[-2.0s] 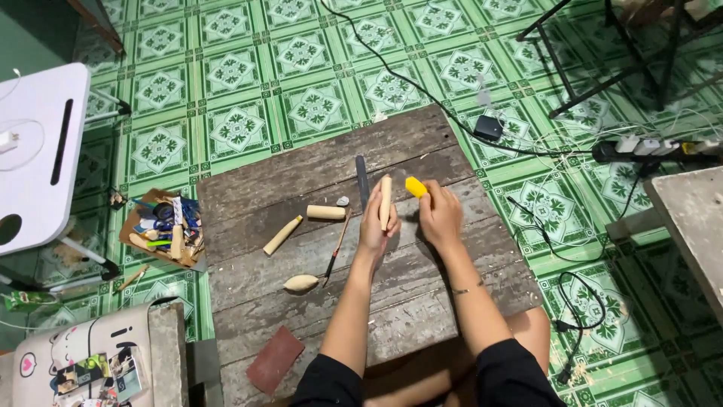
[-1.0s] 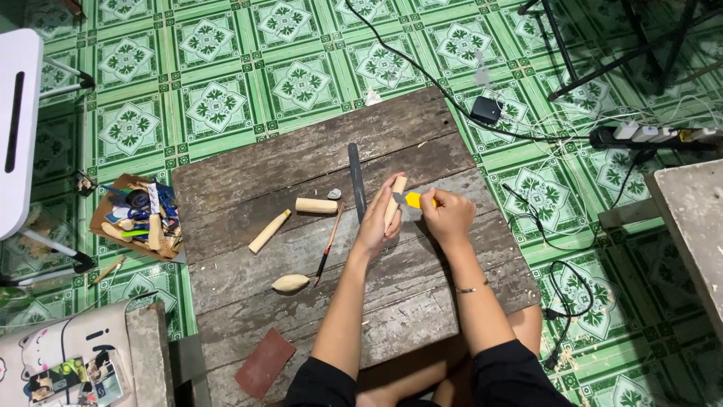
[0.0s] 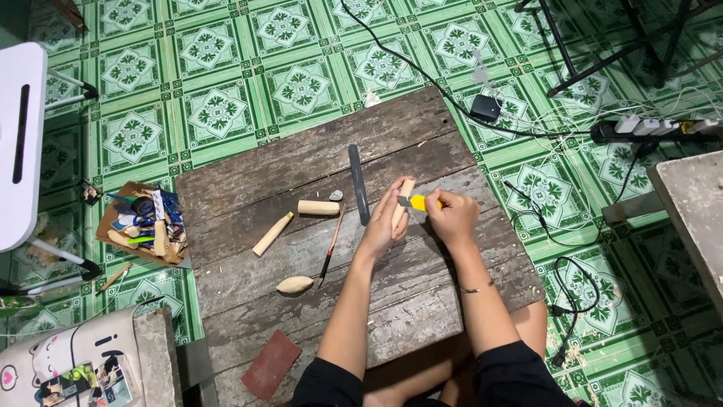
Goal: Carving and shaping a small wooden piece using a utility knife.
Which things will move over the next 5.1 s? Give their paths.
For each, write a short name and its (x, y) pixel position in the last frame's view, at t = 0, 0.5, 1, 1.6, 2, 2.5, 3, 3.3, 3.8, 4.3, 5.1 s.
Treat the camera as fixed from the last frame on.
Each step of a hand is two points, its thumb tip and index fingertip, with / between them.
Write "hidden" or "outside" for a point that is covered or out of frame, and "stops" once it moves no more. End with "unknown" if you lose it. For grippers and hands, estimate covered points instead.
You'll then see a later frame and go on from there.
pale wooden stick: (402, 202) (395, 202) (387, 199) (386, 198) (388, 199) (387, 199) (388, 198) (393, 198) stops
yellow utility knife: (420, 202) (428, 199) (407, 219) (405, 217) (406, 214) (405, 215) (401, 218) (405, 214) (433, 197) (408, 217) (415, 208)
left hand: (394, 193)/(410, 177) (384, 189)/(401, 174) (375, 184)/(388, 166) (375, 188)/(387, 168) (377, 189)/(389, 170) (377, 189)/(388, 169) (377, 188)/(390, 169) (382, 188)/(396, 170) stops
right hand: (432, 192)/(437, 213) (438, 191)/(436, 206) (414, 203)/(424, 223) (417, 201)/(424, 224) (419, 201)/(426, 222) (417, 200)/(424, 223) (411, 202)/(417, 224) (419, 198)/(421, 223) (441, 191)/(442, 211) (416, 201)/(423, 220) (423, 196)/(426, 213)

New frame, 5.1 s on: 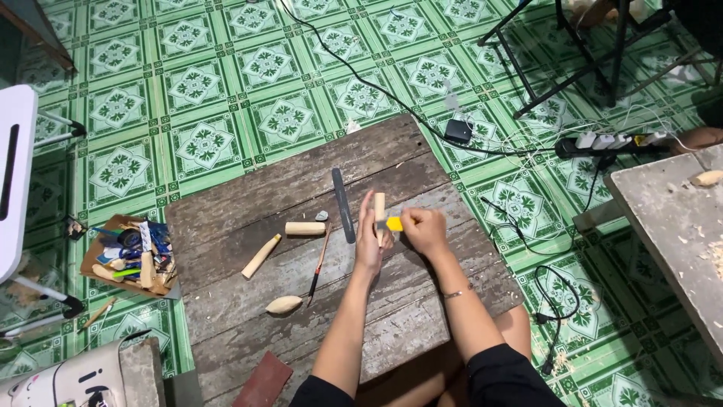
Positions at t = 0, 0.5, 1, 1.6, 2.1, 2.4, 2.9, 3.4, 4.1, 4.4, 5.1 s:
pale wooden stick: (380, 215) (378, 212) (380, 214) (385, 215) (393, 217) (404, 232) (387, 219) (386, 217) (406, 231) (392, 221) (386, 213)
yellow utility knife: (396, 224) (393, 229) (393, 227) (399, 222) (407, 217) (459, 190) (403, 222) (404, 222) (440, 198) (421, 201) (399, 221)
left hand: (367, 210)/(373, 191) (362, 201)/(389, 223) (366, 204)/(388, 222) (373, 205)/(390, 223) (381, 211)/(396, 230) (393, 223)/(405, 243) (377, 215)/(389, 200) (376, 213)/(387, 197) (396, 228)/(407, 217) (382, 215)/(394, 203) (378, 214)/(381, 199)
right hand: (403, 212)/(407, 228) (400, 215)/(406, 232) (403, 211)/(412, 233) (412, 207)/(417, 231) (419, 204)/(420, 223) (467, 188)/(460, 207) (411, 208)/(418, 226) (413, 208)/(420, 227) (455, 196)/(450, 211) (429, 194)/(425, 212) (403, 209)/(412, 225)

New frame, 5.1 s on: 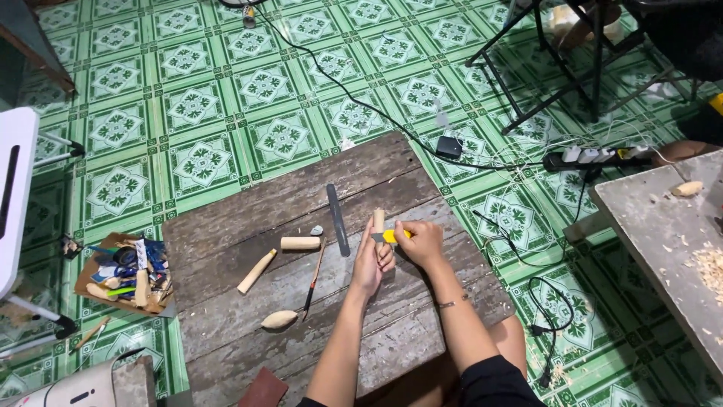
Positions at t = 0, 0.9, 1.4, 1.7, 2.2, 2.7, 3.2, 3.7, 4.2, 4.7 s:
yellow utility knife: (392, 236) (400, 228) (405, 231) (430, 216) (397, 235) (405, 233) (414, 227) (399, 237) stops
right hand: (395, 225)/(405, 240) (410, 218)/(414, 236) (417, 219)/(420, 239) (438, 212)/(434, 225) (406, 222)/(413, 241) (416, 221)/(419, 240) (423, 219)/(426, 233) (407, 222)/(415, 241) stops

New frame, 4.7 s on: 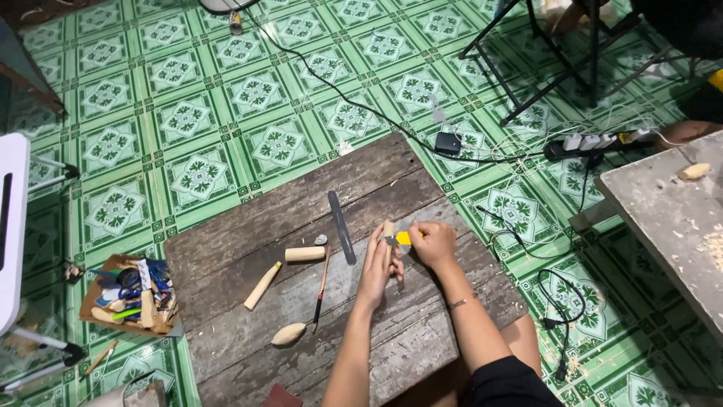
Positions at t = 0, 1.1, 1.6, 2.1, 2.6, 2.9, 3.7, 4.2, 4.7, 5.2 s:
left hand: (382, 243)/(384, 225) (401, 247)/(385, 229) (401, 244)/(390, 235) (402, 245)/(389, 238) (403, 245)/(389, 239) (401, 246)/(387, 239) (402, 244)/(388, 239) (404, 242)/(390, 240) (408, 239)/(387, 230) (404, 242)/(390, 231)

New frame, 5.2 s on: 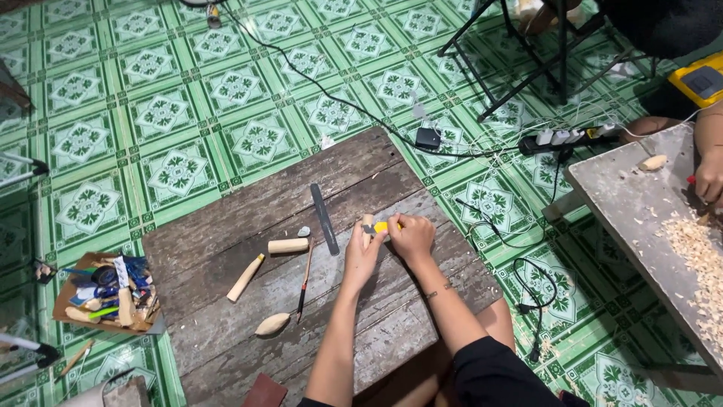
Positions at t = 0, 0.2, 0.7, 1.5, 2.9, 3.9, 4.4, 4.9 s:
left hand: (388, 232)/(375, 222) (388, 231)/(373, 222) (391, 229)/(381, 223) (393, 230)/(379, 217) (388, 236)/(377, 209) (385, 238)/(371, 211) (388, 230)/(378, 214) (385, 236)/(365, 201)

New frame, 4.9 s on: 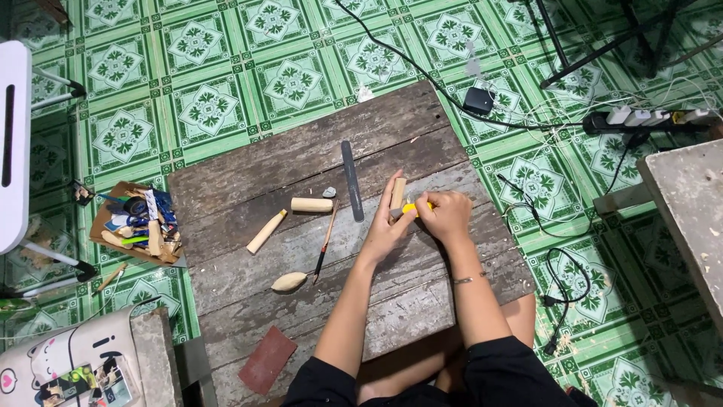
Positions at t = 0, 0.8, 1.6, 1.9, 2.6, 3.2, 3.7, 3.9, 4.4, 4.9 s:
yellow utility knife: (411, 208) (411, 205) (412, 208) (413, 205) (413, 201) (410, 206) (411, 200) (412, 192) (411, 199) (418, 188)
left hand: (415, 211)/(399, 169) (411, 208)/(397, 169) (415, 211)/(393, 170) (418, 212)/(395, 169) (417, 215)/(397, 175) (415, 213)/(393, 168) (416, 215)/(400, 179) (417, 205)/(399, 173) (420, 205)/(399, 174) (389, 201)/(383, 173)
right hand: (421, 196)/(430, 213) (426, 194)/(430, 211) (421, 196)/(427, 212) (420, 194)/(425, 209) (423, 193)/(428, 208) (416, 197)/(423, 211) (419, 191)/(423, 206) (424, 186)/(425, 202) (425, 189)/(426, 208) (430, 180)/(429, 202)

